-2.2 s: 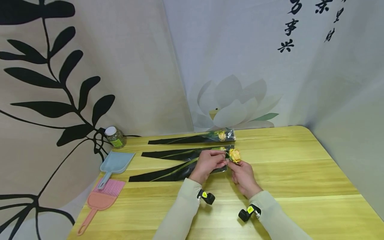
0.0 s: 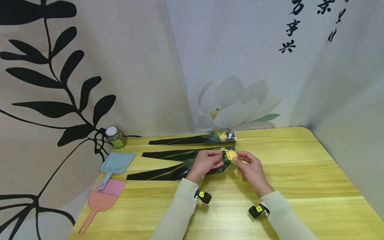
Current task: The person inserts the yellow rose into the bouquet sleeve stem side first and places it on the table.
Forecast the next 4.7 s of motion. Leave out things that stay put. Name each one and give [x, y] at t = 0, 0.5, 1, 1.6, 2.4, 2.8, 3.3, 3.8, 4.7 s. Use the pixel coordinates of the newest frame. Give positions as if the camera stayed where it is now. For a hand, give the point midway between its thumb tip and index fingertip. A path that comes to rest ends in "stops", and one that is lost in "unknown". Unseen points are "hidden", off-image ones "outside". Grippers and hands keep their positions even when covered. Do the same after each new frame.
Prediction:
yellow rose: [231, 155] [227, 158] [226, 160] [222, 164] [222, 168] stops
black and clear bouquet sleeve: [178, 171] [179, 170] [180, 166] [181, 162] [184, 167] [186, 168] [188, 169] stops
left hand: [219, 155] [220, 154] [220, 154] [219, 156] [224, 157] [226, 157] [231, 158] [217, 154] [202, 166]
right hand: [230, 156] [225, 158] [222, 160] [220, 162] [221, 167] [223, 167] [231, 163] [235, 156] [229, 160]

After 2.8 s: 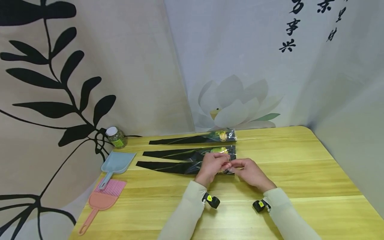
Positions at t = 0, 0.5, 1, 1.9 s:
left hand: [226, 156] [231, 158] [217, 154] [202, 166]
right hand: [224, 166] [232, 163] [235, 156] [230, 160]

